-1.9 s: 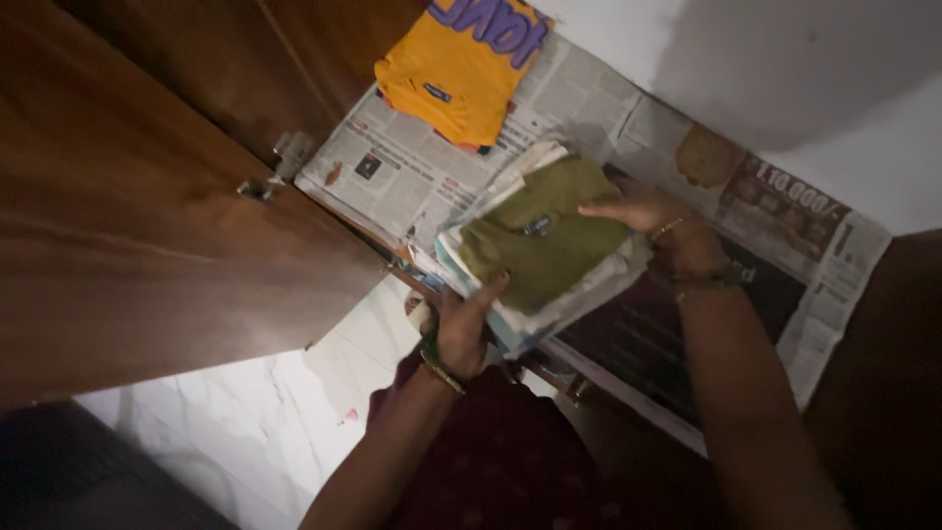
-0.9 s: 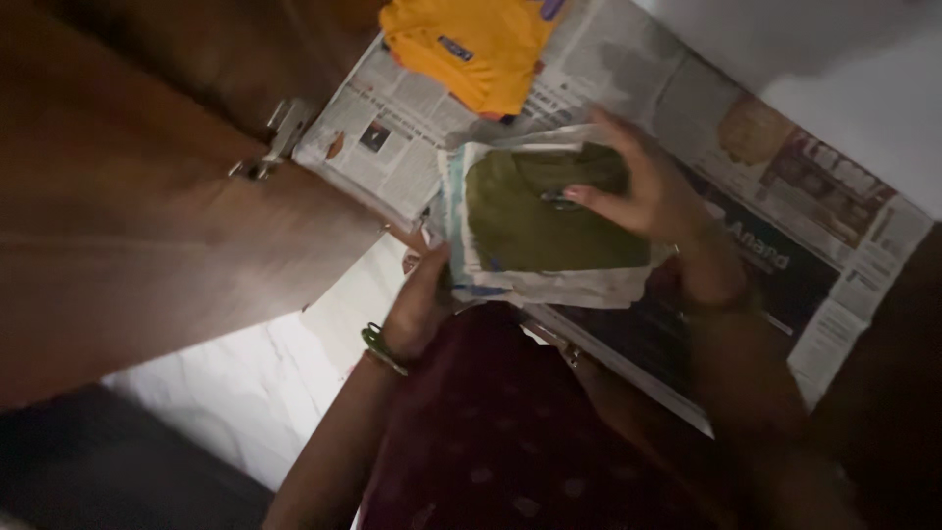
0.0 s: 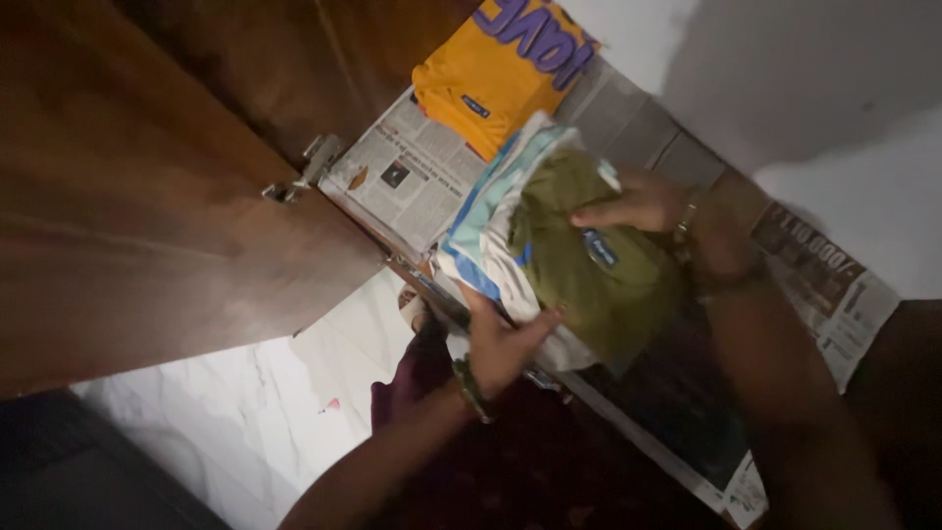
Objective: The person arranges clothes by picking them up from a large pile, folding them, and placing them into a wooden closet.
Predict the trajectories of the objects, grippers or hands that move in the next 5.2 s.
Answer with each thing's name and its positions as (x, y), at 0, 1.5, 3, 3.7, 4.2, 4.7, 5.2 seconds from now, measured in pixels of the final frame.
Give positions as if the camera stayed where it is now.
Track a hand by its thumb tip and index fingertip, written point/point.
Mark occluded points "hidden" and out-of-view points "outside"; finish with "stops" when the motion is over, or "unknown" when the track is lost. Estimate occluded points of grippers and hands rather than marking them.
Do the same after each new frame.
folded olive green T-shirt: (592, 258) outside (508, 10) (521, 29) (521, 29) hidden hidden
stack of folded white and teal clothes: (493, 236) (509, 121) (501, 108) (500, 121) (500, 121) hidden hidden
left hand: (557, 312)/(498, 252) (524, 46)/outside (510, 134)/(451, 32) (461, 276)/(392, 215) (400, 370)/(332, 333) (264, 487)/(169, 495) outside
right hand: (584, 222)/(564, 199) (571, 44)/(638, 34) outside (447, 237)/(481, 187) (387, 380)/(376, 335) (289, 489)/(254, 449) outside

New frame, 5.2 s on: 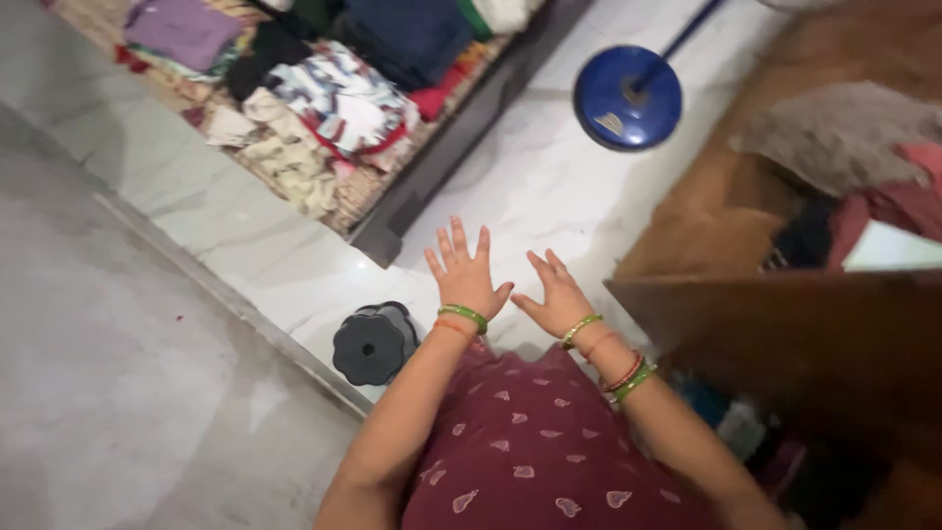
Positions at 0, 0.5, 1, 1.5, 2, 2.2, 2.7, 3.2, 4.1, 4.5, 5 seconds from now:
folded patterned shirt with red garment: (341, 100) (341, 100) (341, 100) (341, 100) (347, 94) (353, 95) (308, 49) (289, 33) (395, 309) (433, 450) (468, 413)
left hand: (511, 290)/(483, 227) (425, 224)/(372, 180) (360, 165)/(333, 167) (370, 159)/(330, 152) (356, 182)/(354, 186) (362, 158)/(367, 160) (343, 76)/(348, 80) (300, 113)/(312, 86) (415, 320)/(349, 384) (455, 448)/outside (489, 427)/(474, 526)
right hand: (514, 299)/(532, 252) (431, 232)/(435, 185) (391, 128)/(377, 88) (369, 152)/(333, 120) (392, 118)/(383, 113) (398, 115)/(395, 115) (361, 85)/(348, 61) (338, 58)/(280, 29) (406, 272)/(339, 251) (426, 391)/(356, 427) (447, 377)/(372, 406)

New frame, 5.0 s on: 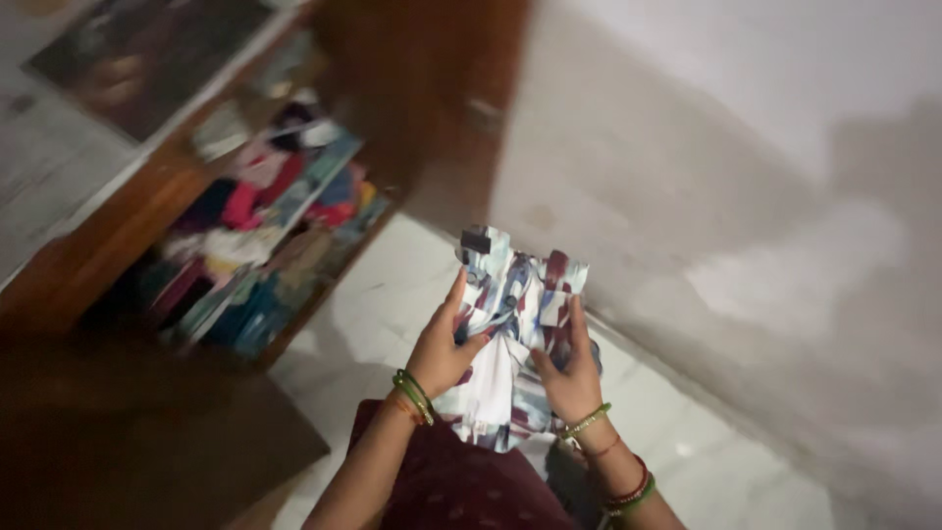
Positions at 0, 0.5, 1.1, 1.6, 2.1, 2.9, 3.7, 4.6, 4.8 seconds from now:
folded olive green T-shirt: hidden outside outside outside outside outside outside (69, 343) (72, 338)
folded patterned shirt with red garment: (512, 336) (523, 375) (444, 347) (62, 353) outside outside outside outside outside
left hand: (484, 336)/(459, 267) (493, 377)/(463, 312) (417, 355)/(369, 306) (49, 402)/(25, 410) outside outside outside/(5, 363) (34, 377)/(25, 402) (33, 372)/(40, 395)
right hand: (535, 351)/(576, 297) (550, 380)/(593, 333) (487, 339)/(493, 285) (119, 325)/(83, 293) outside outside (24, 373)/outside (73, 314)/(85, 304) (67, 296)/(90, 317)

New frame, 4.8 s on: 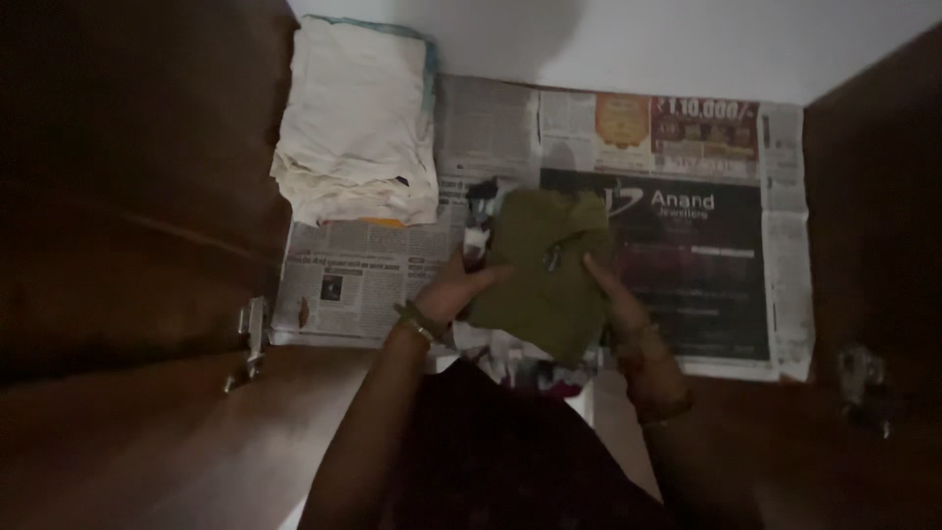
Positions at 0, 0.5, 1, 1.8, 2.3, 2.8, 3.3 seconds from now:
folded olive green T-shirt: (543, 269) (489, 206) (373, 89) (369, 110) (368, 97) (338, 82) (337, 78)
folded patterned shirt with red garment: (481, 247) (374, 178) (332, 189) (71, 4) stops
left hand: (508, 271)/(487, 241) (426, 225)/(391, 149) (337, 137)/(287, 90) (400, 178)/(346, 128) (332, 138)/(289, 110) (324, 152)/(268, 112) (405, 215)/(325, 166)
right hand: (589, 257)/(567, 249) (528, 214)/(506, 210) (411, 96)/(412, 91) (355, 64)/(356, 15) (361, 43)/outside (295, 53)/(284, 15) (423, 16)/(431, 17)

